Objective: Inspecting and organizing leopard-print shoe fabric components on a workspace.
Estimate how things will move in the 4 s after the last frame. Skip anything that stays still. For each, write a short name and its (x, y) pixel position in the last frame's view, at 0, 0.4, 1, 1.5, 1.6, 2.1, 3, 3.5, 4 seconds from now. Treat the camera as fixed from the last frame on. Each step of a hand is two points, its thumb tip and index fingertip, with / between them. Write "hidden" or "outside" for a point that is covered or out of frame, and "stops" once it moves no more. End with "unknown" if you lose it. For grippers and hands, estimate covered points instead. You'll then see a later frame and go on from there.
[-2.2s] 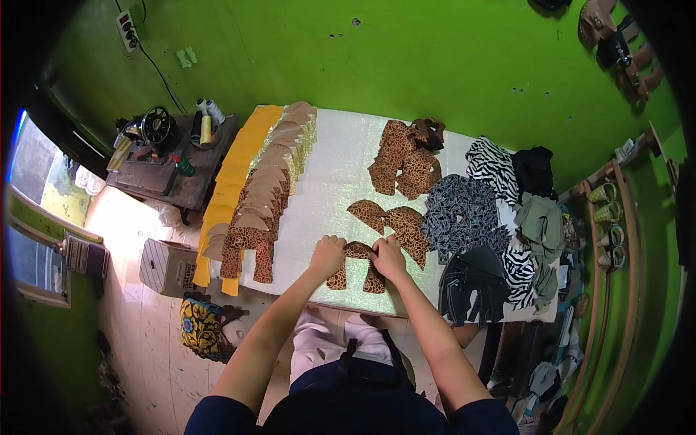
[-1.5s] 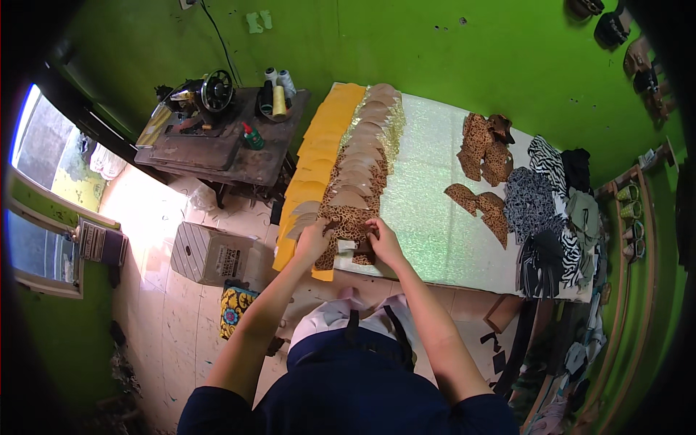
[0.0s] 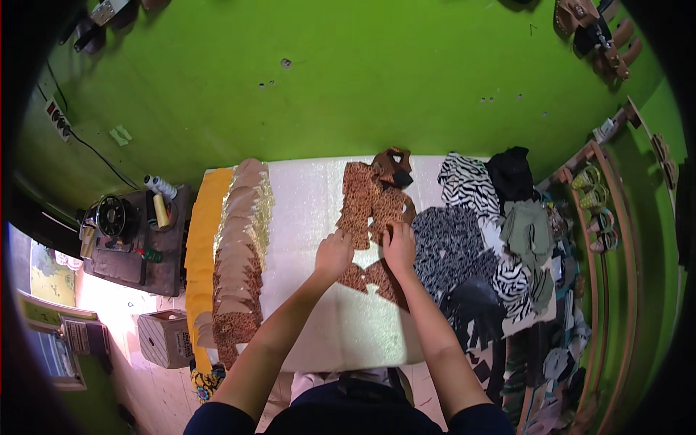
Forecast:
U-shaped leopard-print fabric piece: (373, 201) (373, 196) (366, 221) (339, 269) (326, 279) (324, 307) (334, 312) stops
half-moon leopard-print fabric piece: (352, 276) (352, 276) (352, 276) (352, 276) (352, 276) (352, 276) (344, 268) (339, 279) (331, 302)
left hand: (351, 248)/(348, 240) (372, 208)/(369, 198) (356, 227)/(356, 202) (321, 272)/(324, 264) (310, 277)/(313, 271) (309, 303)/(308, 298) (350, 294)/(352, 282) (319, 267)/(336, 274) (323, 302)/(325, 304)
right hand: (385, 232)/(390, 223) (390, 185)/(394, 177) (377, 216)/(367, 211) (373, 281)/(362, 278) (367, 295)/(357, 288) (340, 321)/(342, 312) (364, 255)/(364, 254) (357, 280)/(356, 275) (346, 299)/(348, 293)

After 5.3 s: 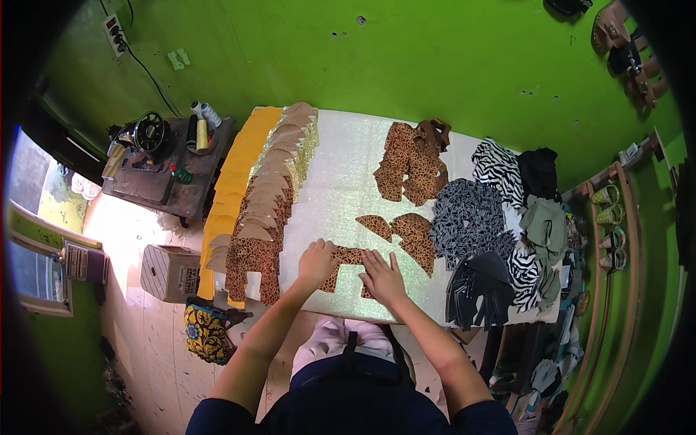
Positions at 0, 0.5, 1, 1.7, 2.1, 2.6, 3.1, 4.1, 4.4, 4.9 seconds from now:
U-shaped leopard-print fabric piece: (349, 258) (349, 262) (260, 269) (247, 263) stops
U-shaped leopard-print fabric piece: hidden hidden hidden hidden hidden (411, 158) (411, 158) (418, 161) (374, 192) (348, 253)
left hand: (337, 259)/(331, 252) (335, 261)/(336, 255) (252, 270)/(245, 253) (249, 278)/(241, 258) (259, 290)/(256, 269) (328, 259)/(329, 242) (395, 197)/(394, 183) (412, 163)/(406, 151) (361, 192)/(357, 187) (328, 249)/(325, 247)
right hand: (361, 275)/(364, 255) (364, 263)/(366, 252) (282, 273)/(288, 260) (274, 278)/(274, 262) (263, 289)/(266, 269) (331, 256)/(332, 242) (431, 184)/(441, 175) (425, 164)/(425, 159) (390, 195)/(392, 186) (366, 251)/(370, 241)

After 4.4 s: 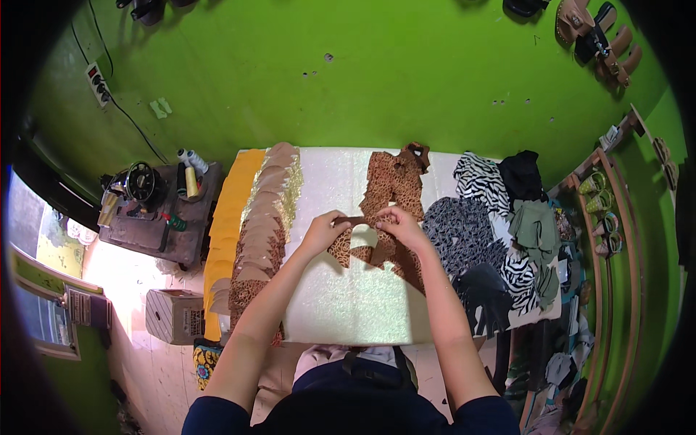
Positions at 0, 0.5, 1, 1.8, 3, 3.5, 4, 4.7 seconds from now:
U-shaped leopard-print fabric piece: (362, 225) (345, 284) (345, 285) (344, 289) (267, 316) (259, 314) (257, 311) (254, 311)
half-moon leopard-print fabric piece: (362, 253) (362, 253) (361, 254) (340, 281) hidden hidden hidden hidden
left hand: (350, 226)/(346, 221) (326, 283)/(323, 281) (330, 273)/(328, 269) (332, 281)/(331, 279) (258, 314)/(254, 307) (252, 319)/(248, 311) (259, 329)/(253, 311) (305, 319)/(306, 303)
right hand: (377, 226)/(378, 217) (362, 280)/(365, 270) (372, 253)/(378, 250) (348, 283)/(352, 278) (286, 316)/(295, 295) (278, 321)/(281, 303) (271, 331)/(271, 313) (319, 306)/(319, 294)

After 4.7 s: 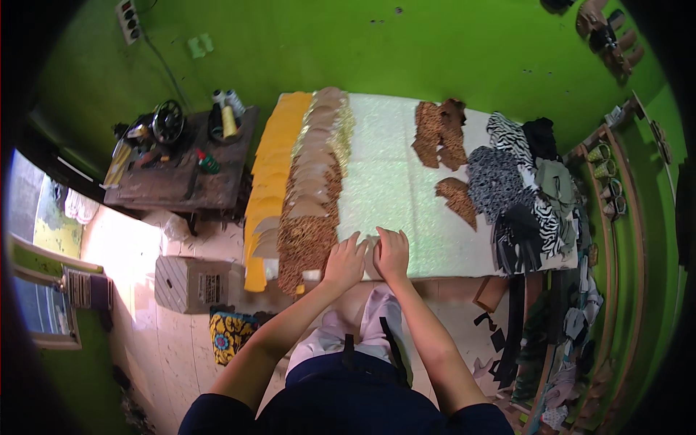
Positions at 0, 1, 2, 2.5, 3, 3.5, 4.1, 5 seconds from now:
U-shaped leopard-print fabric piece: (438, 130) (450, 114) (421, 215) (417, 228) (417, 228) (417, 228) (417, 228) (408, 225)
half-moon leopard-print fabric piece: hidden hidden (462, 212) (454, 208) (460, 212) (452, 205) (431, 209) hidden
left hand: (363, 258)/(364, 239) (437, 118)/(435, 111) (404, 207)/(399, 202) (439, 223)/(436, 215) (446, 219)/(442, 213) (440, 213)/(439, 204) (419, 212)/(419, 203) (397, 226)/(397, 212)
right hand: (379, 242)/(380, 229) (444, 123)/(447, 116) (426, 219)/(426, 206) (454, 222)/(459, 204) (455, 219)/(456, 211) (458, 200)/(454, 198) (432, 214)/(429, 203) (413, 237)/(416, 221)

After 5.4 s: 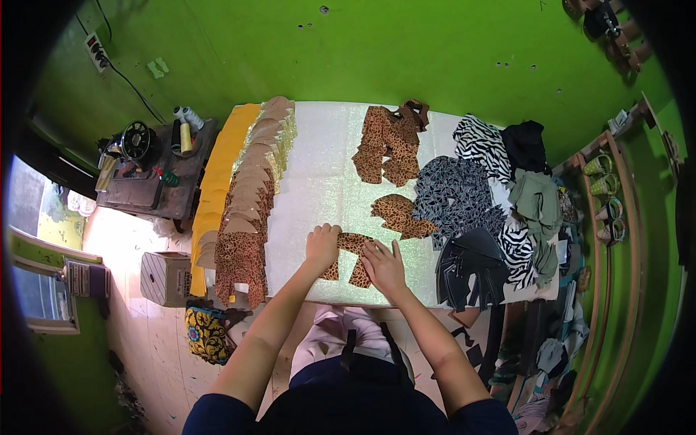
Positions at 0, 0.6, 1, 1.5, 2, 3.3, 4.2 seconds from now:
U-shaped leopard-print fabric piece: (350, 246) (327, 251) (251, 272) (237, 270) stops
U-shaped leopard-print fabric piece: hidden hidden hidden hidden (366, 148) (393, 129) (356, 201)
left hand: (332, 243)/(339, 232) (313, 250)/(308, 241) (243, 270)/(237, 263) (235, 272)/(231, 261) (264, 261)/(265, 252) (384, 142)/(383, 136) (344, 209)/(344, 208)
right hand: (362, 262)/(365, 246) (341, 255)/(345, 247) (271, 271)/(275, 257) (262, 274)/(263, 263) (283, 260)/(285, 257) (397, 131)/(406, 130) (376, 204)/(383, 207)

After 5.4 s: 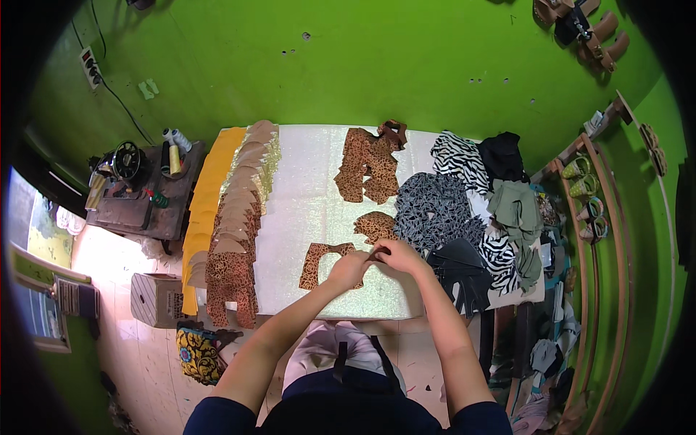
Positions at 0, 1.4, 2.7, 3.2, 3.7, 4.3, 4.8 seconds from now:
U-shaped leopard-print fabric piece: (331, 253) (331, 256) (292, 134) stops
U-shaped leopard-print fabric piece: hidden hidden hidden (373, 159) (374, 162) (345, 179) (352, 216)
left hand: (371, 265)/(368, 257) (321, 258)/(315, 246) (280, 139)/(277, 137) (307, 149)/(308, 145) (356, 161)/(355, 158) (345, 175)/(341, 164) (348, 222)/(345, 198)
right hand: (378, 257)/(377, 252) (345, 259)/(351, 244) (309, 135)/(312, 133) (333, 148)/(337, 146) (387, 152)/(390, 148) (371, 171)/(362, 161) (346, 214)/(346, 202)

